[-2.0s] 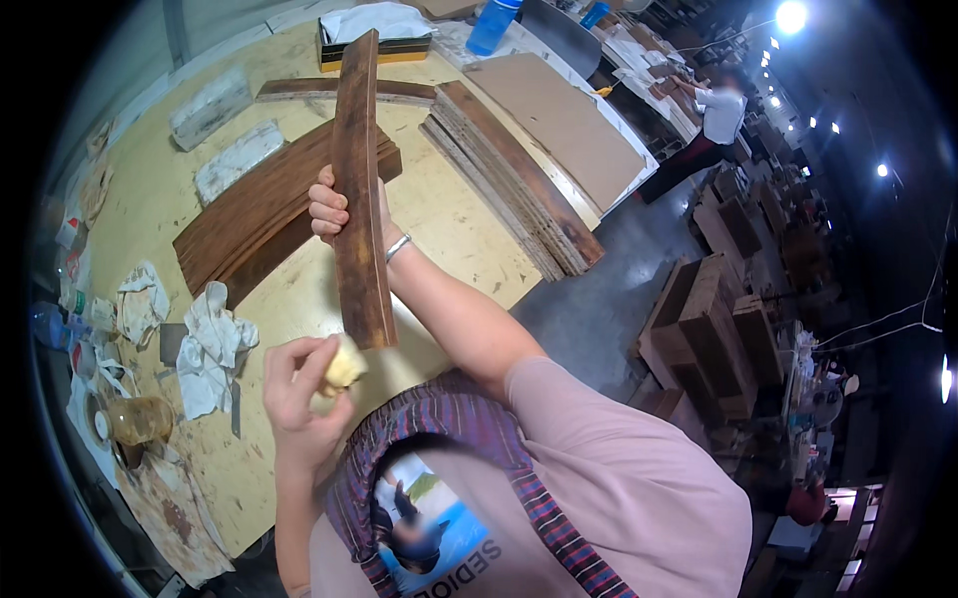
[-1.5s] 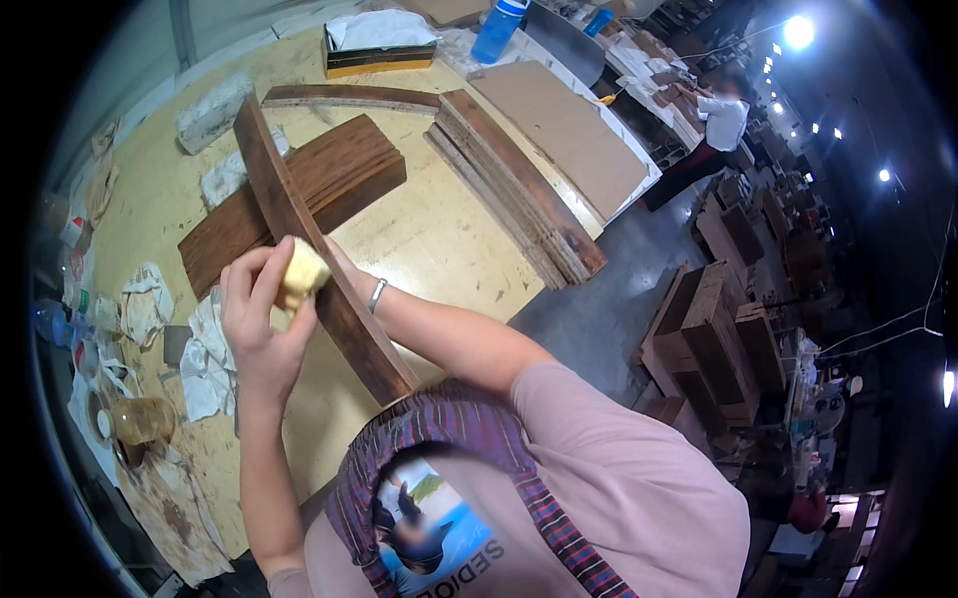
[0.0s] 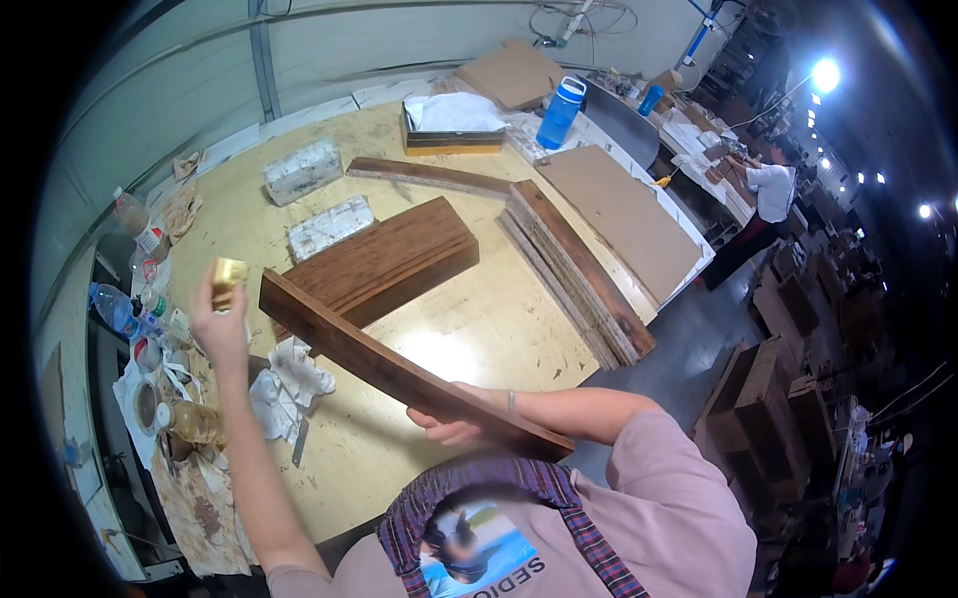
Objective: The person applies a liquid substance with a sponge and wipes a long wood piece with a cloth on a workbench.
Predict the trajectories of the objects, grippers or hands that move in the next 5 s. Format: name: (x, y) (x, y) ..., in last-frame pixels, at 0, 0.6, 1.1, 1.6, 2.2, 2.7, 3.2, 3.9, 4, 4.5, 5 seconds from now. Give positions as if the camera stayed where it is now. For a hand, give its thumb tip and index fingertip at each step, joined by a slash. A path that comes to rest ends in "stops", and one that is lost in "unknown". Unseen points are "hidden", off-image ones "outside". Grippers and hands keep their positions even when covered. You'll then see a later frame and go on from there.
long dark wood strip: (398, 377) (410, 330) (403, 366) (429, 390) (427, 402) (413, 370) (424, 367) (434, 258) (434, 257) (434, 258) (388, 271)
yellow sponge: (228, 280) (412, 386) (387, 378) (406, 380) (246, 356) (307, 408) (338, 436) (403, 430) (400, 428) (349, 413) (332, 403)
left hand: (241, 291)/(223, 262) (395, 399)/(384, 359) (378, 396)/(364, 358) (396, 388)/(384, 351) (253, 366)/(239, 347) (301, 422)/(301, 393) (334, 444)/(334, 423) (388, 451)/(382, 409) (386, 448)/(383, 408) (352, 436)/(340, 395) (339, 426)/(316, 387)
right hand: (422, 400)/(437, 421) (425, 360)/(435, 390) (429, 373)/(452, 374) (441, 395)/(466, 384) (462, 405)/(485, 391) (441, 353)/(457, 347) (393, 391)/(389, 392) (415, 300)/(417, 278) (412, 299)/(415, 278) (415, 295)/(418, 272) (401, 311)/(393, 286)

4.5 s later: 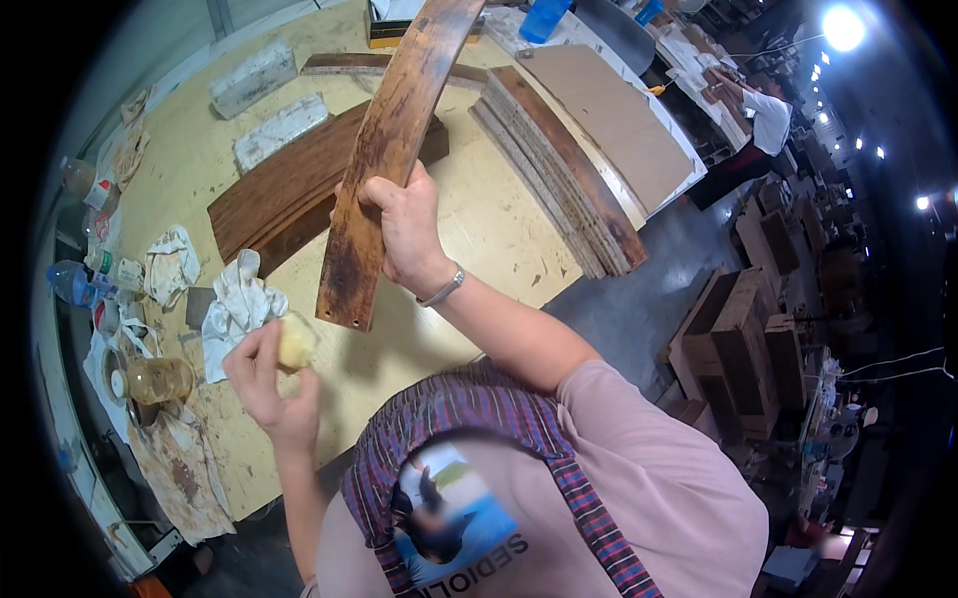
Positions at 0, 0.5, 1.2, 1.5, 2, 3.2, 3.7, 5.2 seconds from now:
long dark wood strip: (389, 145) (333, 164) (303, 244) (320, 276) (339, 293) (358, 340) (380, 358) (443, 309)
yellow sponge: (295, 342) (276, 333) (360, 337) (165, 260) (142, 285) (200, 429) hidden (215, 443)
left hand: (303, 369)/(281, 323) (288, 359)/(258, 316) (351, 359)/(363, 314) (176, 286)/(159, 243) (160, 303)/(139, 265) (212, 421)/(191, 410) (237, 352)/(238, 346) (243, 316)/(236, 286)
right hand: (365, 190)/(370, 163) (349, 211)/(340, 182) (342, 272)/(331, 256) (384, 297)/(367, 277) (428, 314)/(404, 293) (464, 331)/(452, 316) (458, 338)/(448, 322) (520, 335)/(516, 324)

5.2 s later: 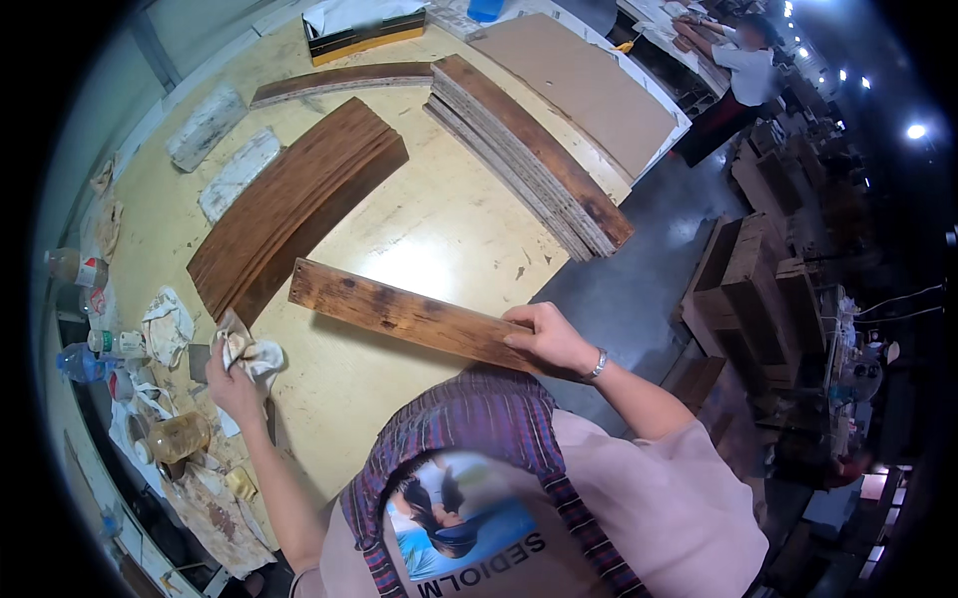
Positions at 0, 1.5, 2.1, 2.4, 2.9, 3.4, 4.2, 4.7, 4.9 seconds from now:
long dark wood strip: (427, 321) (336, 133) (315, 154) (346, 198) (357, 184) (313, 290) (322, 318) (301, 277) (298, 260)
yellow sponge: (239, 481) (239, 481) (239, 481) (239, 481) (239, 481) (238, 474) (177, 332) (250, 317) (313, 329)
white wiping cloth: (249, 351) (350, 277) (345, 237) (326, 365) (313, 350) stops
left hand: (241, 360)/(229, 333) (368, 334)/(378, 306) (354, 313)/(354, 265) (321, 380)/(311, 346) (295, 397)/(282, 384) (254, 468)/(231, 473) (212, 330)/(175, 319) (289, 329)/(255, 298) (323, 344)/(300, 307)
right hand: (507, 337)/(504, 324) (363, 185)/(353, 180) (359, 179)/(315, 201) (370, 171)/(325, 201) (392, 230)/(381, 232) (361, 329)/(365, 317) (362, 346)/(371, 326) (327, 278)/(329, 288) (316, 262)/(315, 271)

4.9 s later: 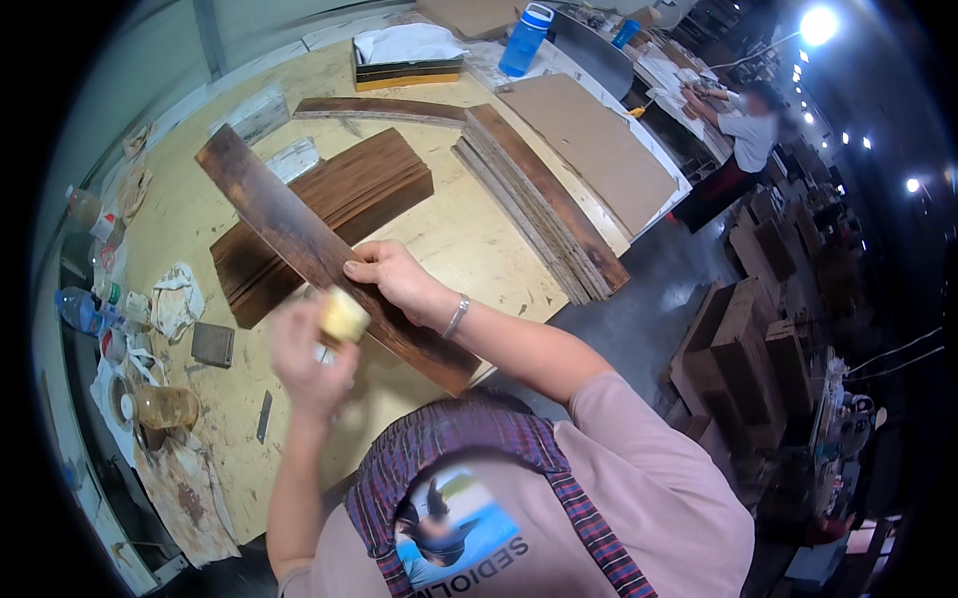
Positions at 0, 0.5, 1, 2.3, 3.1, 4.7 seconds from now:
long dark wood strip: (326, 260) (324, 269) (315, 274) (323, 225) (334, 289) (395, 348)
yellow sponge: (341, 315) (413, 372) (290, 292) (416, 392) (232, 271) (251, 326)
left hand: (340, 339)/(326, 299) (360, 372)/(379, 337) (275, 317)/(284, 273) (389, 401)/(411, 370) (249, 282)/(228, 262) (268, 335)/(243, 311)
right hand: (344, 265)/(340, 275) (328, 258)/(329, 272) (312, 260)/(323, 274) (321, 202)/(326, 214) (345, 283)/(348, 296) (448, 357)/(456, 357)

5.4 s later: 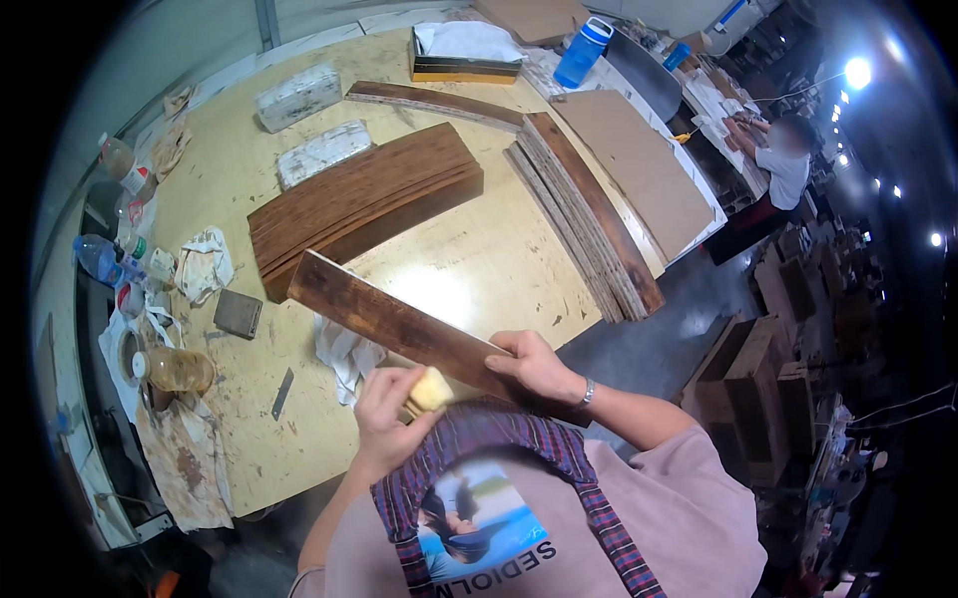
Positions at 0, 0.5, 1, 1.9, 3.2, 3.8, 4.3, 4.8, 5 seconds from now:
long dark wood strip: (425, 339) (441, 321) (442, 312) (467, 178) (478, 169) (464, 183) (450, 198) (441, 207) (438, 278)
yellow sponge: (428, 392) (210, 422) (215, 429) stops
white wiping cloth: (346, 356) (346, 356) (348, 307) (490, 338) (341, 317) stops
left hand: (433, 408)/(423, 372) (217, 421)/(195, 413) (371, 333)/(365, 309) (459, 370)/(488, 362) (410, 324)/(413, 321) (396, 322)/(409, 309) (397, 344)/(405, 344) (387, 360)/(397, 369) (370, 404)/(380, 410)
right hand: (487, 362)/(492, 363) (490, 349)/(498, 355) (482, 334)/(486, 344) (485, 198)/(475, 216) (509, 157)/(491, 174) (471, 175)/(438, 180) (457, 188)/(422, 205) (433, 213)/(413, 225) (423, 293)/(417, 286)

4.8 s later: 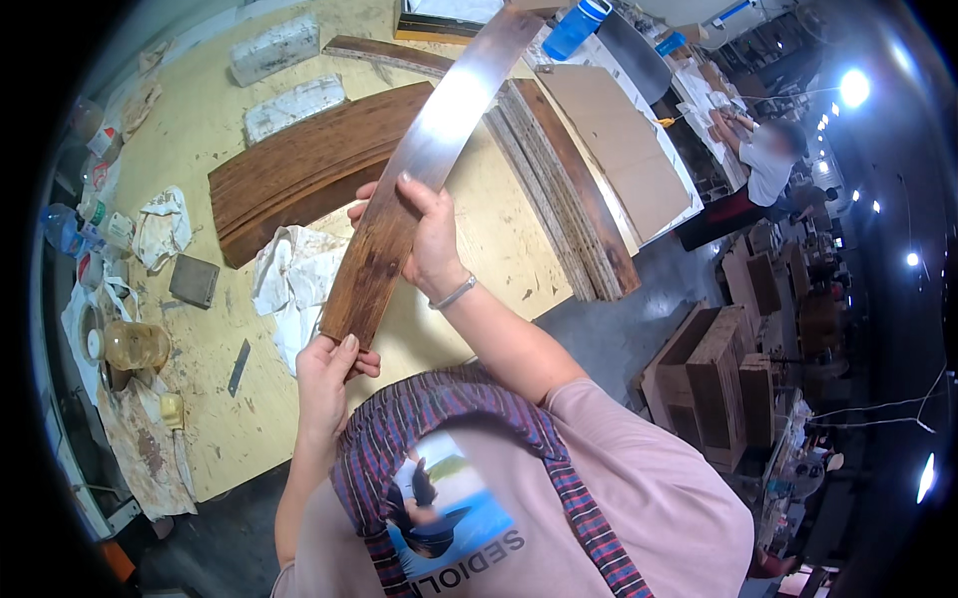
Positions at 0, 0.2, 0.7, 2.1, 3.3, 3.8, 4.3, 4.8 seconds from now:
long dark wood strip: (415, 167) (405, 245) (409, 309) (420, 301) stops
thin metal blade: (238, 368) (238, 368) (245, 359) (337, 410) (384, 430) (357, 416) (343, 417) (329, 419)
left hand: (347, 333)/(359, 343) (330, 380)/(340, 386) (242, 369)/(234, 364) (334, 421)/(331, 410) (373, 433)/(372, 426) (351, 424)/(352, 413) (365, 439)/(361, 434) (337, 417)/(326, 416)
right hand: (406, 173)/(382, 186) (388, 260)/(382, 253) (389, 323)/(381, 328) (371, 328)/(378, 325) stops

